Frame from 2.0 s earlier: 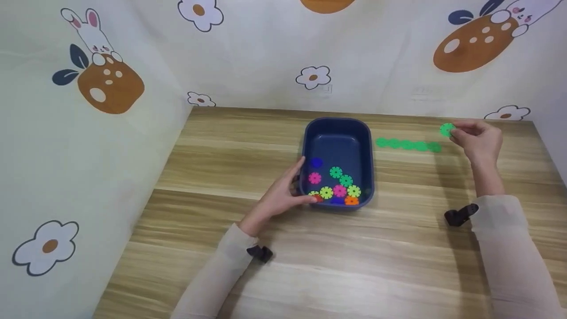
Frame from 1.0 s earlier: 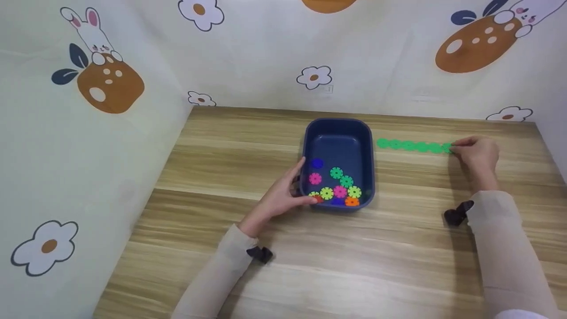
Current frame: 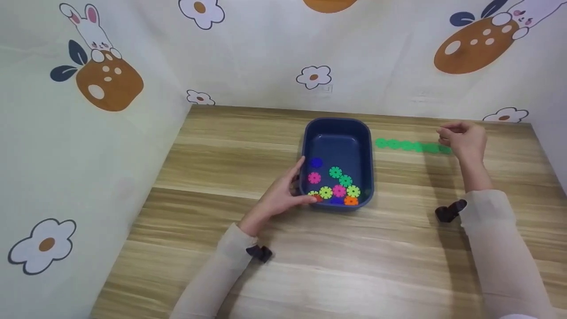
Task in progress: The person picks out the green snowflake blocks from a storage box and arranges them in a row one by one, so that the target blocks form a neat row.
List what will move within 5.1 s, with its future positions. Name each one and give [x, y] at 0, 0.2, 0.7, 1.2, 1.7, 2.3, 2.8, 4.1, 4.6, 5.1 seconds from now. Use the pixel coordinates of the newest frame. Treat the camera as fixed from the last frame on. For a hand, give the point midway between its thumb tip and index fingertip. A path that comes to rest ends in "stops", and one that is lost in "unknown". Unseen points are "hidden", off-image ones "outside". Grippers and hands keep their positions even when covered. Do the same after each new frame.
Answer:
right hand: [435, 131] [428, 129] [414, 127] [395, 128] [376, 133] [357, 141] [345, 147] [329, 176] [327, 174] [325, 171]

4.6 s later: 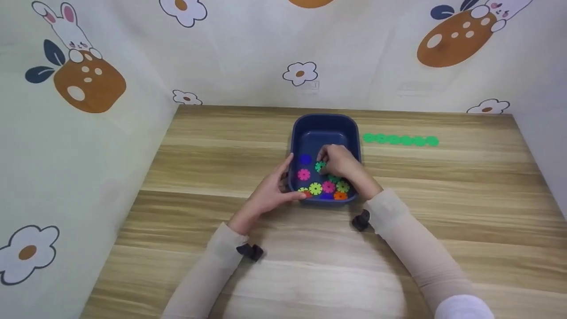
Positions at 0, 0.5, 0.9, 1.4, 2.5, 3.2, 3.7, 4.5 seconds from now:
green snowflake block: [321, 167] [317, 166] [315, 165] [313, 161] [314, 151] [320, 144] [328, 137] [355, 124]
right hand: [316, 170] [315, 168] [313, 164] [312, 160] [314, 150] [319, 142] [328, 135] [356, 122]

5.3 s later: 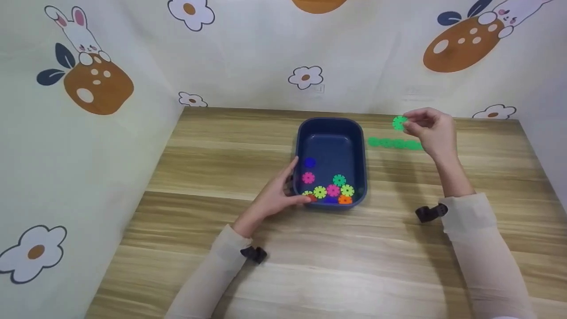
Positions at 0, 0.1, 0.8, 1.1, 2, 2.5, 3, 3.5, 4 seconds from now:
green snowflake block: [400, 123] [405, 123] [441, 126] [450, 132] [452, 145] stops
right hand: [401, 123] [406, 122] [442, 127] [450, 133] [451, 148] [450, 147] [444, 138] [421, 131] [394, 127]

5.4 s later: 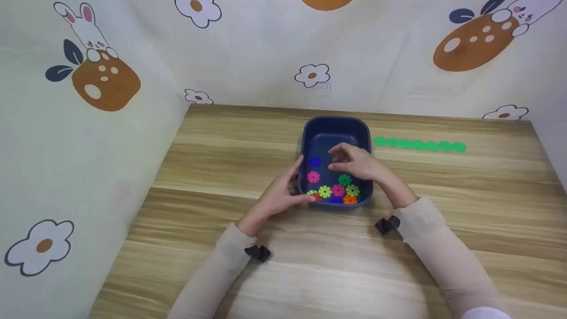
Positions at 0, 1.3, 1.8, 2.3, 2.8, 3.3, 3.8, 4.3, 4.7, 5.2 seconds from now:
green snowflake block: [345, 180] [329, 184] [326, 177] [329, 168] [341, 156] [360, 144] [386, 133] [421, 124] [449, 126] [474, 136]
right hand: [327, 164] [325, 187] [320, 178] [324, 167] [337, 154] [356, 142] [385, 130] [419, 123] [448, 126] [473, 138]

